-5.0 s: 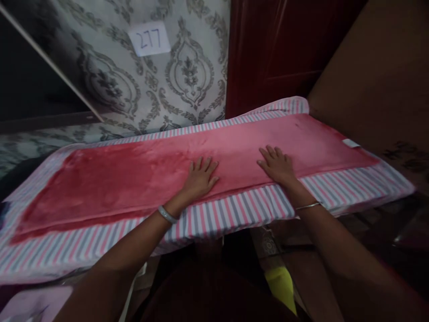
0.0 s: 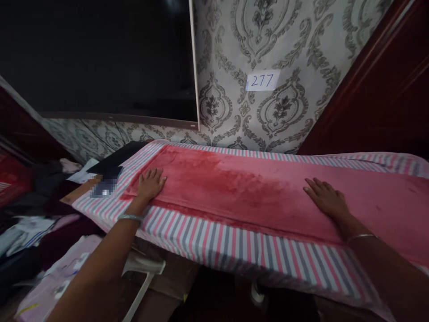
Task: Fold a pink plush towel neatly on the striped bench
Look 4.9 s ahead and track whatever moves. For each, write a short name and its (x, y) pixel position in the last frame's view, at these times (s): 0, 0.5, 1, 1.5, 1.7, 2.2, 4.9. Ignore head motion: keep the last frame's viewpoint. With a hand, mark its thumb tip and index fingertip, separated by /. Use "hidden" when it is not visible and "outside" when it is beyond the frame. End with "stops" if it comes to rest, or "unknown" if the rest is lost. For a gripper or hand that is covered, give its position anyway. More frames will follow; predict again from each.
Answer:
pink plush towel: (275, 192) (275, 192) (280, 194) (275, 193) (268, 193) (265, 193) hidden
left hand: (164, 178)/(162, 171) (221, 213)/(224, 198) (219, 211)/(222, 206) (220, 213)/(220, 213) (220, 214)/(224, 201) (215, 212)/(219, 206) unknown
right hand: (305, 186)/(305, 179) (282, 226)/(275, 208) (295, 228)/(286, 219) (295, 229)/(289, 229) (294, 228)/(286, 219) (285, 236)/(276, 216) unknown

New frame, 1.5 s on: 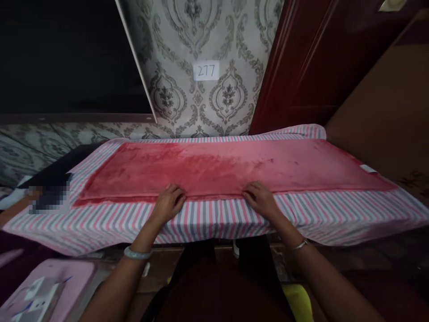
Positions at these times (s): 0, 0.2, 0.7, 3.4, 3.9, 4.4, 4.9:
pink plush towel: (228, 169) (223, 171) (222, 171) hidden (251, 166) stops
left hand: (184, 196)/(186, 197) (185, 198)/(187, 186) (180, 196)/(184, 191) unknown
right hand: (243, 192)/(241, 194) (242, 191)/(238, 187) (239, 201)/(232, 188) unknown

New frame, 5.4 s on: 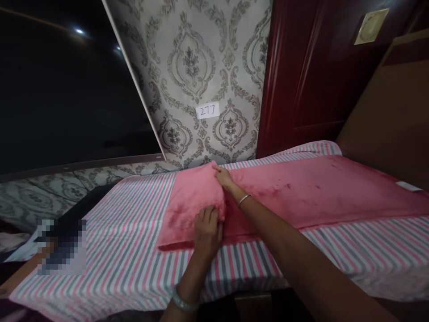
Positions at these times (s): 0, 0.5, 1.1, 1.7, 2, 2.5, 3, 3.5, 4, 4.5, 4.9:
left hand: (216, 219)/(219, 211) (231, 229)/(235, 221) (239, 226)/(238, 216) (193, 233)/(194, 223) (191, 247)/(195, 244) (205, 193)/(208, 191) (221, 173)/(218, 168) (224, 177)/(220, 170) (216, 179)/(214, 171) (207, 190)/(205, 182) (186, 197)/(183, 190)
right hand: (213, 178)/(212, 168) (221, 184)/(221, 174) (232, 211)/(232, 194) (234, 210)/(229, 195) (232, 215)/(227, 203) (229, 218)/(225, 204) (230, 219)/(224, 207) (233, 221)/(225, 215) (221, 176)/(219, 165) (211, 190)/(211, 184) (211, 191)/(211, 184)

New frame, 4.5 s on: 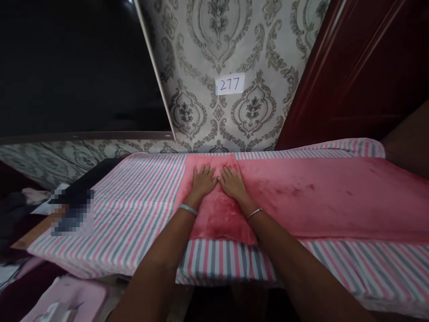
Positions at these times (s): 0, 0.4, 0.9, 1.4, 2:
left hand: (216, 176)/(214, 168) (193, 181)/(190, 172) (217, 199)/(217, 184) (197, 206)/(193, 192) (190, 210)/(188, 194)
right hand: (220, 177)/(221, 170) (220, 178)/(220, 170) (225, 189)/(219, 179) (226, 200)/(221, 187) (220, 166)/(222, 157)

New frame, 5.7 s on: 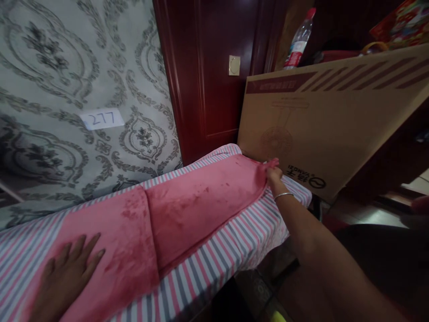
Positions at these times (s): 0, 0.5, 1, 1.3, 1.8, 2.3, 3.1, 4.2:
pink plush towel: (178, 213) (167, 224) (168, 224) (168, 224) (168, 228) (169, 232) (169, 233) (160, 223)
right hand: (264, 161)/(265, 162) (222, 208)/(210, 201) (215, 200)/(205, 193) (216, 223)/(201, 215) (217, 227)/(202, 212) (213, 225)/(197, 213) (198, 240)/(190, 228) (202, 216)/(196, 204)

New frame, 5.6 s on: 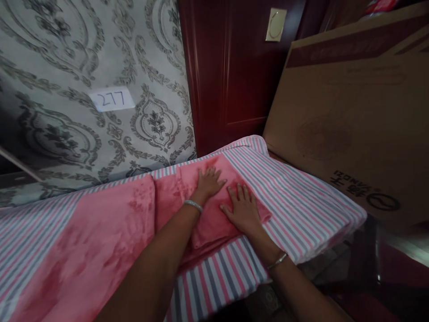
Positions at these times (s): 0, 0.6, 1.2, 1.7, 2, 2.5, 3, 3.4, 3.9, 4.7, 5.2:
pink plush towel: (164, 210) (164, 210) (164, 210) (164, 210) (164, 210) (167, 222) (166, 218) (164, 214) stops
left hand: (224, 180)/(220, 171) (211, 185)/(205, 173) (216, 226)/(212, 205) (216, 247)/(215, 223) (214, 249)/(215, 227) (187, 228)/(195, 224) (186, 226)/(193, 224) (191, 229)/(196, 227) (202, 225)/(209, 219) (230, 170)/(227, 162) (226, 166)/(220, 159)
right hand: (221, 204)/(230, 187) (223, 204)/(231, 187) (224, 204)/(232, 187) (219, 204)/(222, 187) (216, 211)/(215, 194) (193, 212)/(191, 197) (191, 217)/(191, 201) (213, 195)/(210, 185) (223, 200)/(226, 185) stops

